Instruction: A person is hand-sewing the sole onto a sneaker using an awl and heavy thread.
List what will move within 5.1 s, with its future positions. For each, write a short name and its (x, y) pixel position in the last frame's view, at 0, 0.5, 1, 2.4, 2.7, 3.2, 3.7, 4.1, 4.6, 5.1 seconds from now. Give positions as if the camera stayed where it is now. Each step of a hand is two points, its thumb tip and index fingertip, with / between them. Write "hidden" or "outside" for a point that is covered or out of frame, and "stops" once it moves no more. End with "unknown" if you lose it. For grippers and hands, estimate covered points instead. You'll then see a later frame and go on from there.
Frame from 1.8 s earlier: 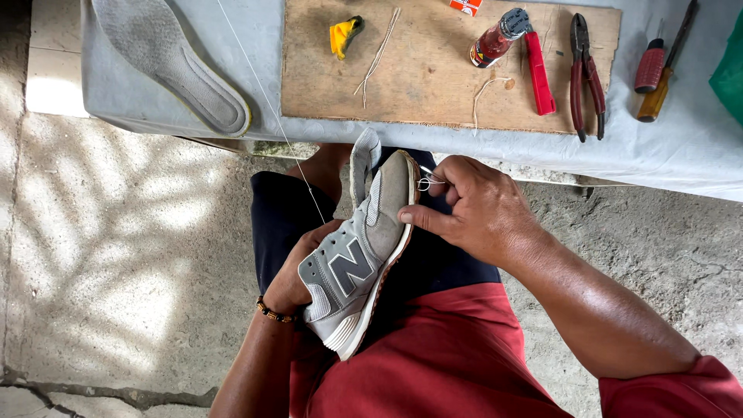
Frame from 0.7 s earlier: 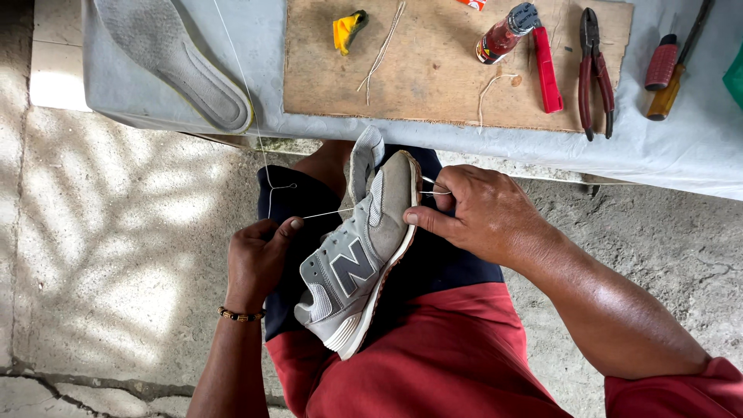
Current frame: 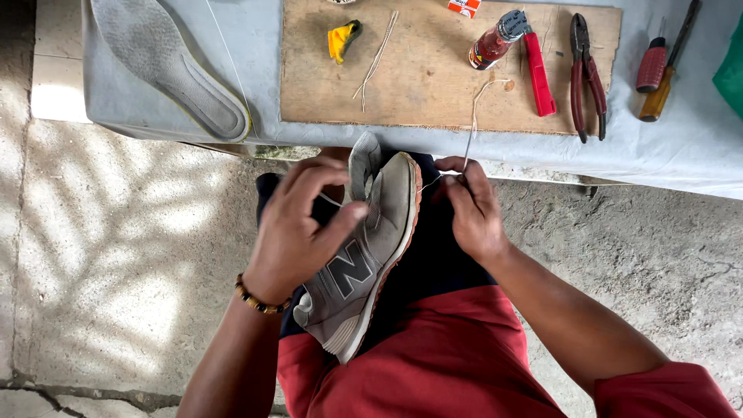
sewing awl with dark handle: (464, 172) (473, 212) (470, 217) (452, 207) (442, 207) (468, 194) (482, 197) (478, 198) (480, 205) (472, 198)
long white sewing thread: (332, 201) (313, 175) (313, 175) (313, 175) (313, 175) (325, 184) (346, 219) (303, 242) (313, 205) (325, 203)
left hand: (363, 204)/(348, 178) (403, 216)/(394, 142) (406, 216)/(396, 142) (411, 225)/(391, 158) (409, 224)/(389, 157) (309, 176)/(307, 161) (343, 231)/(345, 215) (254, 266)/(264, 262) (367, 247)/(380, 243) (368, 230)/(378, 219)
right hand: (451, 180)/(439, 162) (473, 220)/(448, 184) (473, 226)/(444, 203) (457, 216)/(423, 204) (441, 215)/(410, 204) (459, 206)/(436, 188) (476, 209)/(453, 193) (470, 211)/(449, 193) (464, 216)/(450, 200) (454, 202)/(472, 206)

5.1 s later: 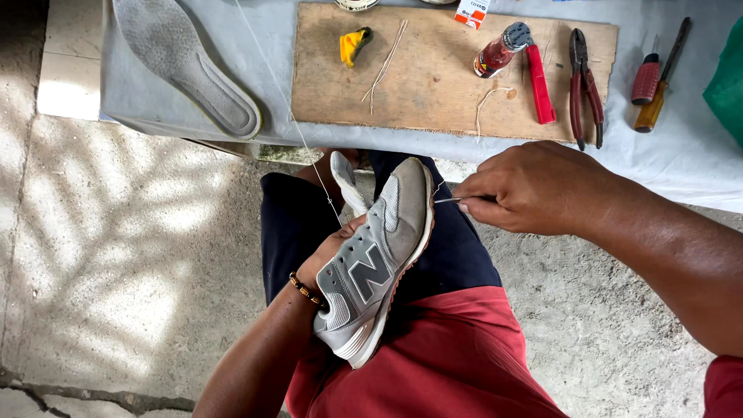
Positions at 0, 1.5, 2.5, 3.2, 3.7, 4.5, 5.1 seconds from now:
gray New Balance sneaker: (376, 258) (373, 247) stops
sewing awl with dark handle: (478, 199) (530, 204) (469, 197) (478, 191) (476, 190) (572, 194) (488, 221)
long white sewing thread: (331, 204) (329, 195) (315, 220) (325, 218) (316, 204) (329, 189) (326, 188)
left hand: (374, 230)/(384, 219) (380, 227)/(384, 214) (270, 217)/(274, 230) (275, 207)/(288, 205) (307, 212)/(319, 206) (329, 212)/(340, 215) (331, 209)/(348, 214)
right hand: (462, 201)/(478, 206) (537, 176)/(534, 206) (459, 192)/(447, 181) (457, 183)/(442, 179) (454, 184)/(440, 178) (627, 180)/(604, 94) (476, 187)/(475, 210)

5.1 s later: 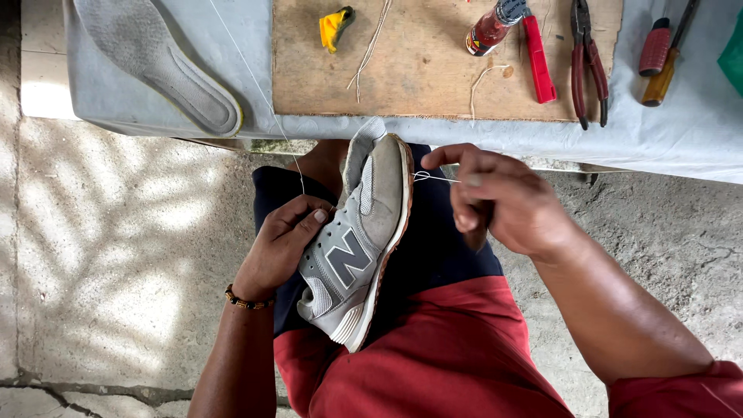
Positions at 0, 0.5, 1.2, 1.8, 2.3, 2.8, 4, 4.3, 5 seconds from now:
sewing awl with dark handle: (478, 215) hidden hidden (482, 188) (470, 205) (469, 207) (446, 193) (471, 201) (481, 191)
long white sewing thread: (303, 189) (300, 187) (317, 208) (315, 152) (315, 152) (315, 152) (315, 152) (283, 209) (293, 246)
left hand: (317, 206)/(335, 210) (321, 201)/(336, 205) (288, 207)/(287, 217) (402, 218)/(383, 126) (397, 209)/(381, 131) (399, 209)/(381, 131) (388, 213)/(365, 141) (265, 188)/(271, 193) (254, 271)/(259, 263)
right hand: (464, 179)/(464, 203) (397, 199)/(439, 182) (416, 196)/(445, 192) (484, 191)/(454, 175) (473, 217)/(447, 191) (474, 217)/(444, 191) (445, 202)/(412, 187) (479, 212)/(441, 195) (475, 201)/(450, 186)

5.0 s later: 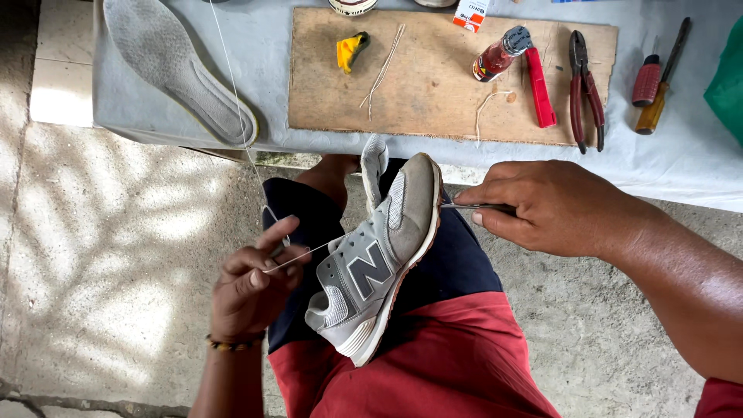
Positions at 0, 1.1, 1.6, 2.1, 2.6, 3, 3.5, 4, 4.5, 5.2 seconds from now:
gray New Balance sneaker: (375, 255) (378, 257) (384, 256) (372, 254) (363, 247) stops
sewing awl with dark handle: (488, 208) (472, 202) (481, 207) (481, 239) (461, 223) (446, 211) (473, 197) (478, 203) (516, 213) (478, 201)
long white sewing thread: (302, 255) (332, 207) (333, 204) (332, 204) (329, 199) (309, 219) (310, 224) (296, 220) (301, 211) (297, 213)
left hand: (266, 278)/(272, 270) (381, 243)/(394, 226) (382, 227)/(389, 231) (370, 226)/(380, 216) (364, 245)/(368, 230) (267, 228)/(274, 214) (218, 236)/(227, 262) (288, 234)/(292, 218) (323, 236)/(330, 228) (328, 232)/(338, 230)
right hand: (482, 217)/(457, 202) (472, 211)/(458, 200) (438, 216)/(484, 215) (467, 208)/(467, 227) (401, 222)/(427, 210) (409, 217)/(419, 210) (456, 190)/(443, 182) (463, 199)/(447, 193) (518, 198)/(523, 132) (439, 202)/(439, 169)

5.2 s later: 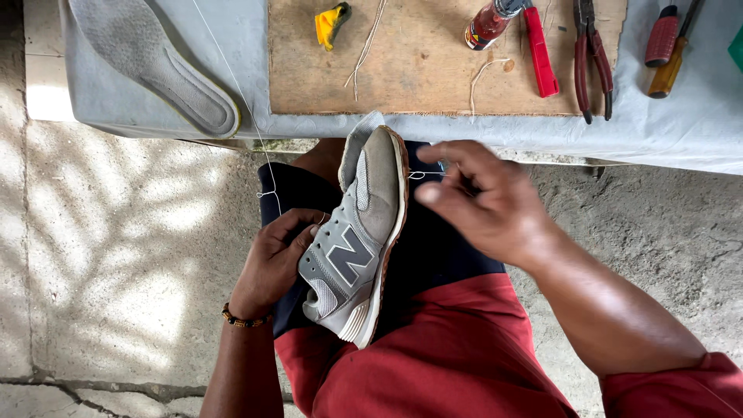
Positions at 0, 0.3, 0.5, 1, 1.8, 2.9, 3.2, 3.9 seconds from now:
sewing awl with dark handle: (468, 186) (469, 185) (469, 184) (470, 184) (465, 200) stops
long white sewing thread: (280, 207) (321, 215) (312, 212) (319, 192) (307, 153) stops
left hand: (317, 222)/(328, 220) (308, 221)/(299, 237) (283, 221)/(274, 246) (310, 198)/(291, 185) (399, 203)/(357, 171) (399, 209)/(355, 183) (398, 208)/(357, 179) (400, 209)/(359, 177)
right hand: (426, 188)/(426, 152) (384, 199)/(424, 185) (384, 202)/(423, 194) (462, 153)/(461, 133) (468, 207)/(442, 177) (472, 218)/(443, 192) (474, 216)/(444, 190) (479, 217)/(442, 189)

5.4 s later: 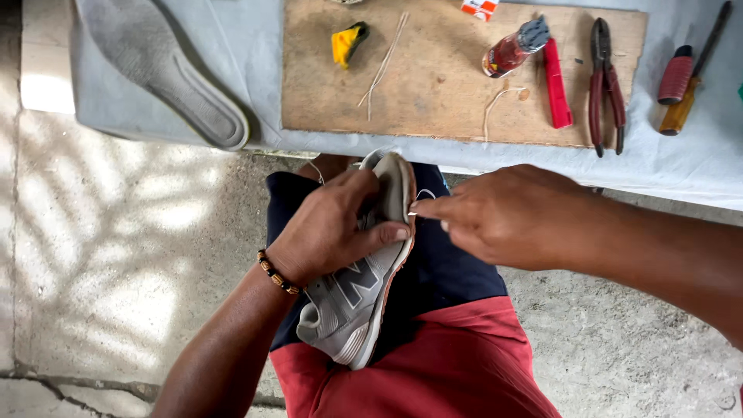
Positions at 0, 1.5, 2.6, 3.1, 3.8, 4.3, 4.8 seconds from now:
gray New Balance sneaker: (362, 262) (377, 261) (383, 256) (380, 260) (375, 260) (391, 265) (378, 254)
sewing awl with dark handle: (453, 219) (492, 210) (481, 211) (483, 208) (471, 215) (515, 215) (529, 195)
long white sewing thread: (316, 170) (311, 241) (342, 187) (343, 198) (318, 214) (339, 223) (331, 210)
left hand: (408, 236)/(371, 205) (290, 256)/(301, 251) (379, 211)/(401, 219) (373, 270)/(382, 234) (369, 249)/(379, 256) (404, 250)/(410, 224) (375, 230)/(381, 213)
right hand: (449, 229)/(414, 211) (487, 221)/(457, 204) (480, 220)/(469, 216) (483, 221)/(491, 217) (450, 233)/(463, 229) (452, 245)/(491, 246) (434, 226)/(504, 212)

